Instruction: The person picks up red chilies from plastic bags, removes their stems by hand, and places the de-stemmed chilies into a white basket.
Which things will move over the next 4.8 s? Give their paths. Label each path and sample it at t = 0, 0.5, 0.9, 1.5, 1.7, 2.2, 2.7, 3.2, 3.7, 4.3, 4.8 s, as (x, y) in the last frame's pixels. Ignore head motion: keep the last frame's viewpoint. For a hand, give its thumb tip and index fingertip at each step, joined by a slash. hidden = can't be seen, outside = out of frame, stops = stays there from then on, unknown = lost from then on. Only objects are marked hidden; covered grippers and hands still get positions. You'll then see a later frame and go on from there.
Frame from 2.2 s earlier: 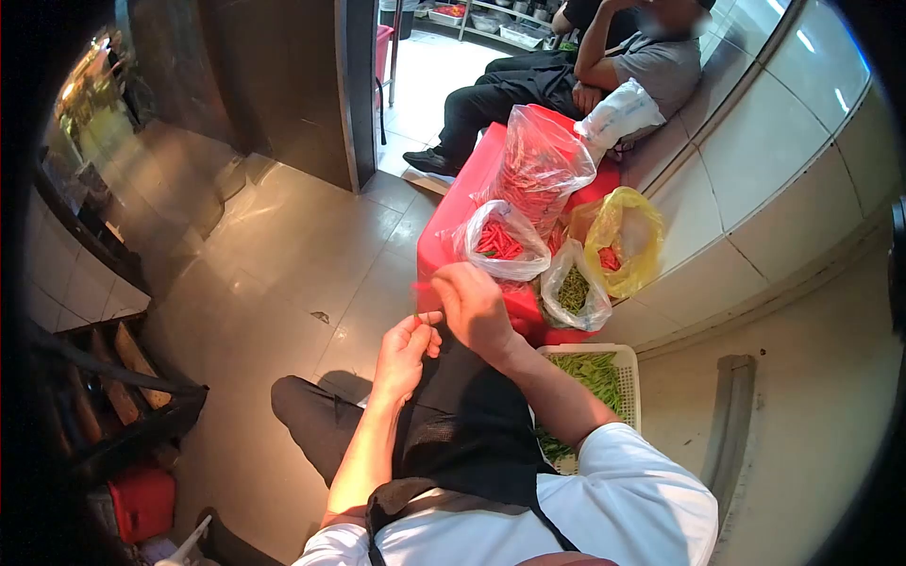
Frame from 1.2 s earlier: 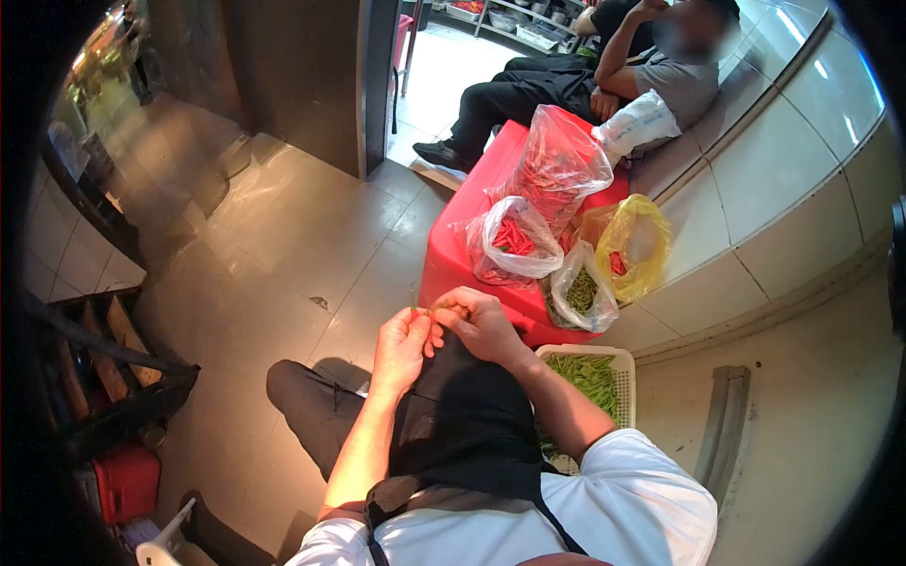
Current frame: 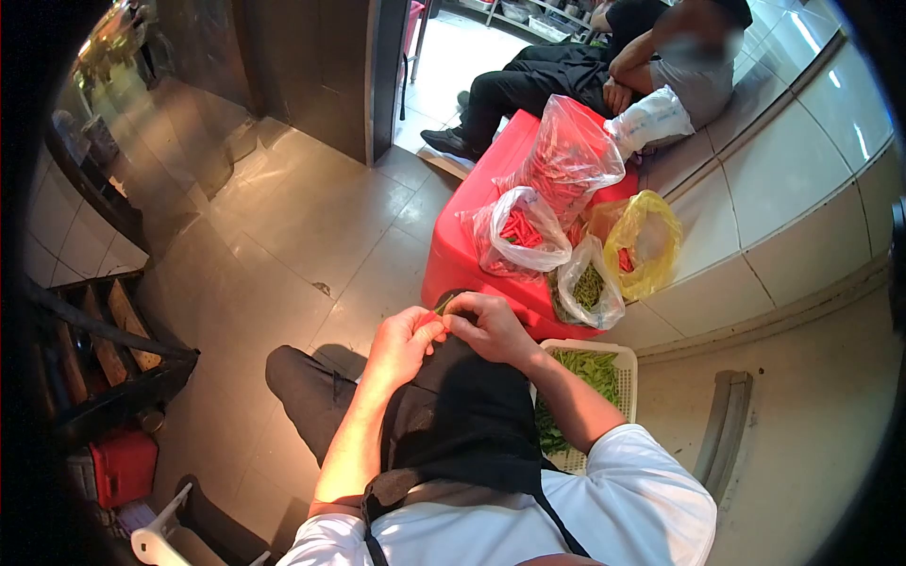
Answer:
small bunch of red chilies: (432, 323) (424, 328) (432, 331) (430, 327) (432, 329) (446, 331) (472, 321) (495, 315) (506, 312) hidden hidden
green chili stems: hidden (431, 304) (441, 311) (433, 298) (439, 298) (565, 281) hidden hidden hidden hidden hidden
left hand: (439, 322)/(442, 329) (428, 322)/(437, 328) (434, 325)/(441, 332) (430, 318)/(437, 328) (431, 321)/(433, 325) (445, 322)/(451, 323) (469, 311)/(474, 305) (503, 322)/(497, 305) (509, 317)/(504, 298) (474, 314)/(466, 298) (476, 308)/(475, 300)
right hand: (449, 320)/(447, 316) (438, 314)/(433, 311) (444, 306)/(438, 314) (434, 307)/(432, 309) (438, 309)/(436, 311) (558, 282)/(555, 284) (585, 279)/(581, 269) (505, 318)/(497, 309) (522, 319)/(517, 309) (562, 222)/(561, 215) (621, 255)/(618, 247)

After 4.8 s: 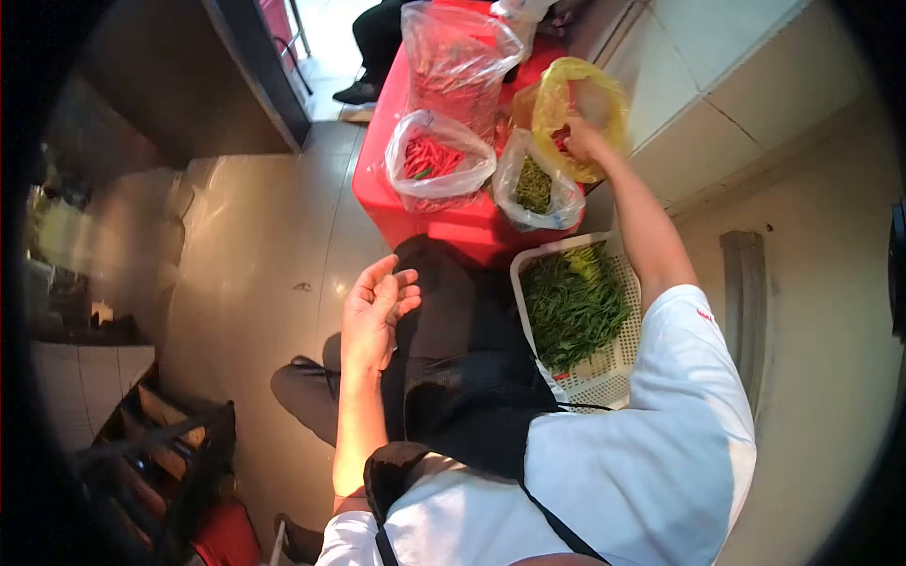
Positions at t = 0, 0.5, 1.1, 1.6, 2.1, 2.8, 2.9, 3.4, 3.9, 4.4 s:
left hand: (391, 274)/(395, 260) (382, 288)/(386, 278) (354, 319)/(358, 301) (342, 325)/(347, 307) (360, 320)/(366, 303) (368, 327)/(373, 310) stops
right hand: (566, 136)/(560, 129) (540, 132)/(539, 123) (539, 138)/(543, 124) (550, 125)/(552, 122) (549, 136)/(552, 126) (552, 143)/(556, 133) (557, 153)/(562, 143) (557, 132)/(559, 119) (535, 135)/(541, 119) (562, 105)/(568, 98)

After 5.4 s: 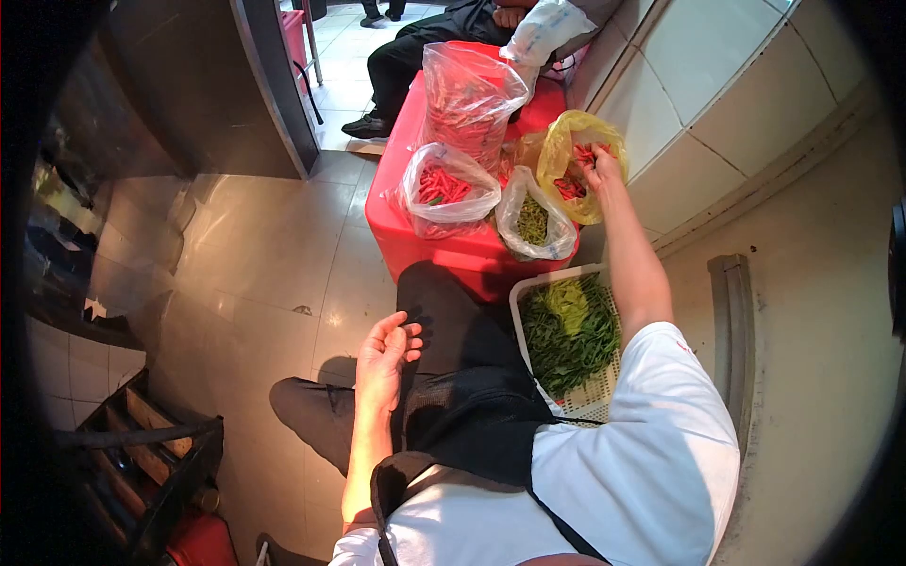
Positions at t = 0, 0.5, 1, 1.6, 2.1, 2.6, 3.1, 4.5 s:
handful of red chilies: (586, 156) (408, 259) (346, 306) (335, 304) (335, 304) (347, 309) (350, 317) (389, 300)
left hand: (400, 327)/(405, 315) (364, 271)/(405, 247) (311, 299)/(335, 261) (295, 295)/(316, 276) (306, 289)/(321, 276) (334, 288)/(357, 292) (337, 292)/(354, 295) (363, 271)/(394, 254)
right hand: (593, 141)/(591, 138) (394, 261)/(398, 256) (380, 265)/(343, 242) (354, 283)/(355, 271) (353, 288)/(353, 282) (358, 272)/(359, 267) (384, 234)/(397, 259) (410, 271)/(406, 257)

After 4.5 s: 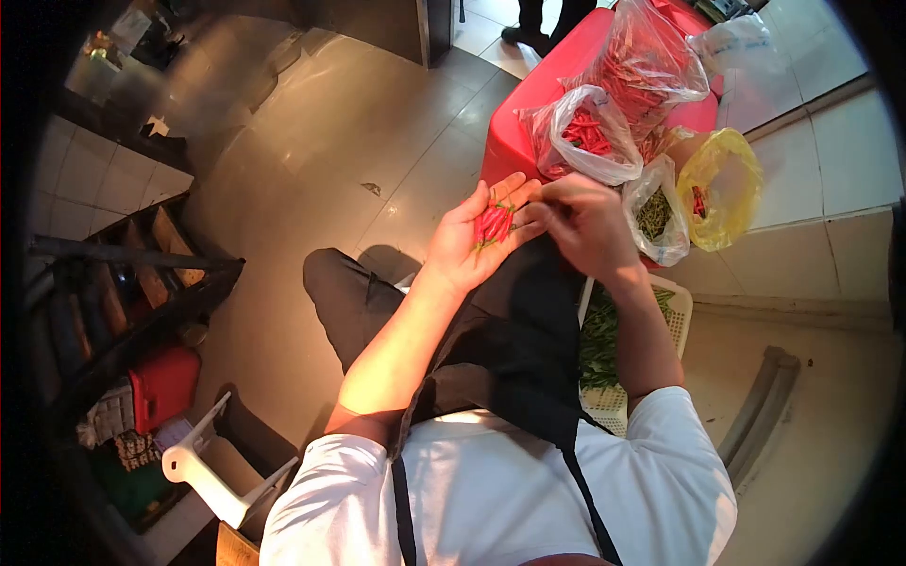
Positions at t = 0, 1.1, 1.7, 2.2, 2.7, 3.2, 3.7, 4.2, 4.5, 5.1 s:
handful of red chilies: (494, 222) (493, 213) (497, 225) (535, 224) (509, 228) (509, 231) (508, 231) (509, 236) (506, 236) (470, 222)
left hand: (481, 179)/(522, 177) (501, 195)/(511, 203) (504, 199)/(514, 212) (535, 202)/(548, 216) (511, 187)/(540, 200) (507, 186)/(535, 206) (508, 188)/(540, 203) (522, 213)/(531, 234) (525, 210)/(529, 220) (463, 191)/(492, 188)
right hand: (540, 204)/(541, 187) (522, 201)/(526, 197) (628, 182)/(628, 184) (564, 223)/(568, 197) (618, 136)/(624, 126) (530, 213)/(531, 202) (532, 237)/(534, 227) (540, 218)/(537, 208) (538, 214)/(537, 204) (506, 215)/(502, 208)

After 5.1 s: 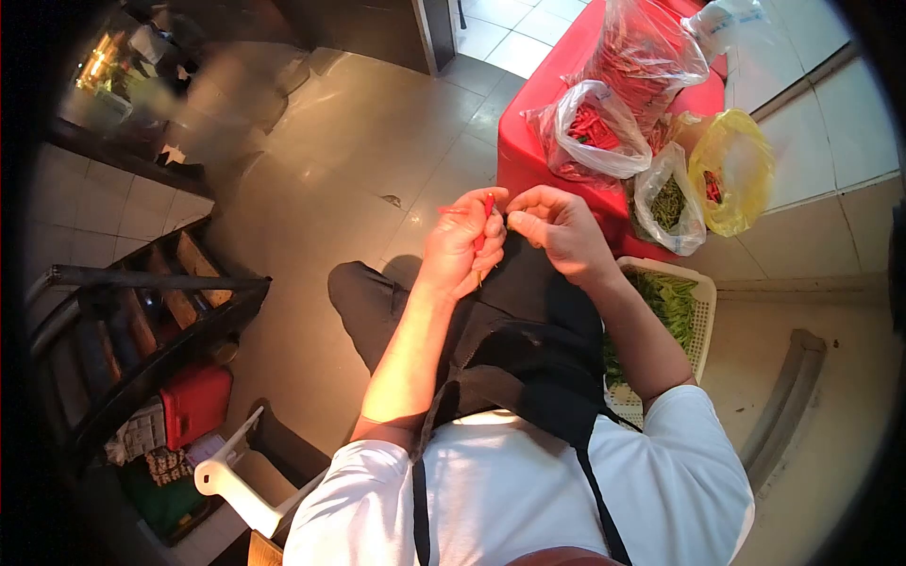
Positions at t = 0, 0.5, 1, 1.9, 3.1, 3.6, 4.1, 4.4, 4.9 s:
handful of red chilies: (481, 226) (460, 233) (451, 220) (452, 215) (533, 242) (502, 233) (481, 215) (478, 217) (491, 230)
left hand: (472, 197)/(500, 192) (453, 213)/(474, 193) (446, 198)/(464, 196) (433, 195)/(454, 192) (536, 214)/(542, 210) (485, 196)/(512, 195) (453, 197)/(478, 179) (458, 200)/(480, 184) (469, 206)/(492, 216)
right hand: (515, 217)/(511, 211) (482, 219)/(483, 214) (492, 208)/(492, 200) (535, 194)/(526, 192) (546, 231)/(545, 218) (621, 131)/(622, 124) (510, 231)/(514, 209) (508, 235)/(510, 219) (517, 220)/(510, 222)

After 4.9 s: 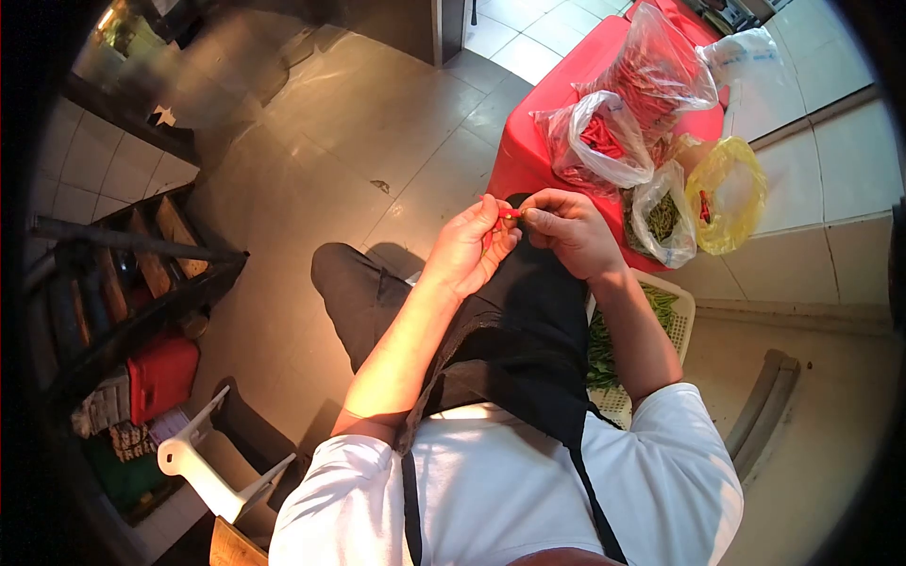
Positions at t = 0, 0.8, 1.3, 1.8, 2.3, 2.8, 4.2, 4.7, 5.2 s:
left hand: (482, 195)/(503, 207) (480, 185)/(520, 179) (486, 192)/(527, 182) (510, 209)/(518, 208) (508, 206)/(520, 212) (464, 182)/(503, 169) (485, 198)/(477, 202) (510, 218)/(509, 216) (493, 203)/(504, 202)
right hand: (531, 213)/(523, 215) (625, 208)/(634, 187) (536, 186)/(535, 172) (531, 210)/(531, 202) (557, 184)/(554, 205) (658, 199)/(666, 196) (520, 212)/(525, 206) (536, 208)/(538, 201) (634, 188)/(630, 203)

